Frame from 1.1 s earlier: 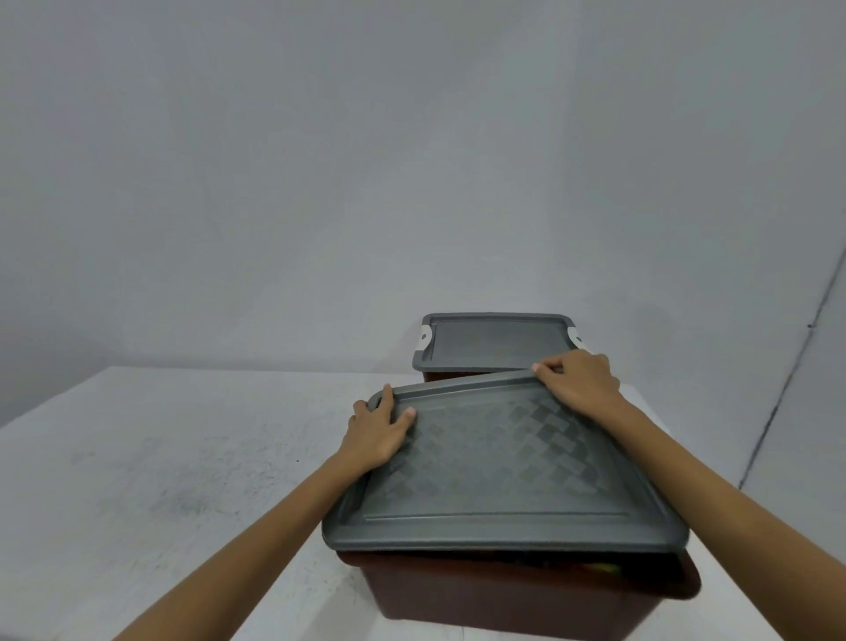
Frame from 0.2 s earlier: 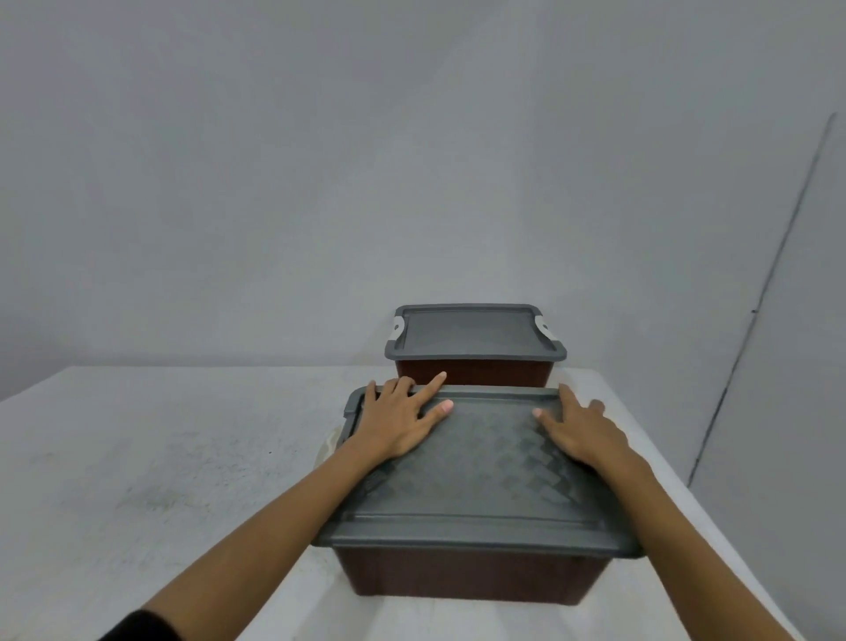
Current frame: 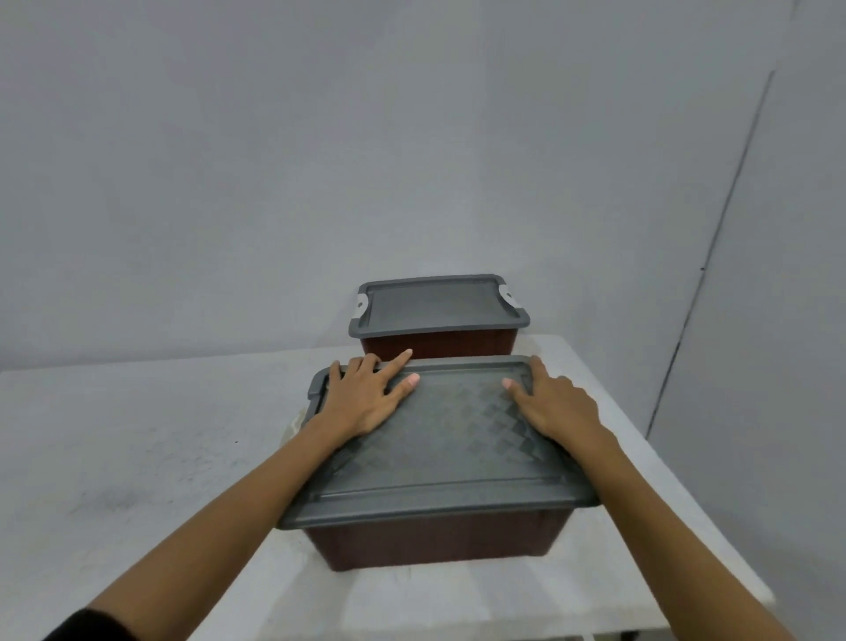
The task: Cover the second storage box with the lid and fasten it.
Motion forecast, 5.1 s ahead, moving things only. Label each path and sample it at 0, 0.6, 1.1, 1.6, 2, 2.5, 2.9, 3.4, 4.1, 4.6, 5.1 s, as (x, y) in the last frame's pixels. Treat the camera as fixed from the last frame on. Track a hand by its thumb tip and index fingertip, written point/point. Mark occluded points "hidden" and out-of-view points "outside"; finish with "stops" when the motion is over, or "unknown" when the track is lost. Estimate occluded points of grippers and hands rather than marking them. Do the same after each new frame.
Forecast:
gray plastic lid: (439, 436) (429, 437) (435, 431) (435, 431) (435, 431) (442, 435) (388, 442) (184, 456) (124, 460) (179, 388) (224, 337)
brown storage box: (439, 535) (439, 535) (439, 535) (439, 535) (439, 535) (452, 539) (381, 552) (124, 580) (27, 595) (125, 475) (193, 396)
left hand: (410, 374)/(407, 345) (394, 359)/(391, 349) (284, 360)/(336, 380) (399, 376)/(367, 345) (389, 391)/(364, 355) (361, 438)/(338, 401) (314, 437)/(302, 398) (106, 464)/(107, 427) (119, 454)/(142, 432) (173, 390)/(188, 381) (215, 340)/(227, 340)
right hand: (504, 378)/(525, 358) (470, 409)/(489, 363) (457, 391)/(464, 346) (459, 389)/(462, 349) (495, 375)/(494, 350) (508, 422)/(501, 391) (450, 432)/(457, 398) (253, 448)/(276, 411) (175, 448)/(199, 428) (209, 390)/(232, 374) (248, 339)/(266, 339)

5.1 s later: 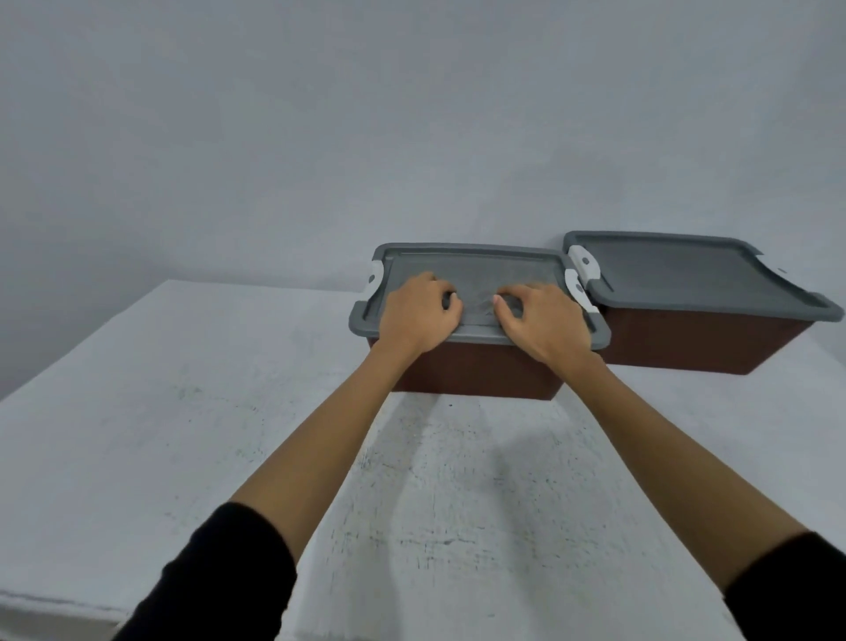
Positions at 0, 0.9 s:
gray plastic lid: (477, 289) (474, 258)
brown storage box: (477, 366) (475, 326)
left hand: (453, 289)/(453, 289) (452, 258)/(452, 257)
right hand: (497, 295)/(501, 294) (493, 260)/(497, 263)

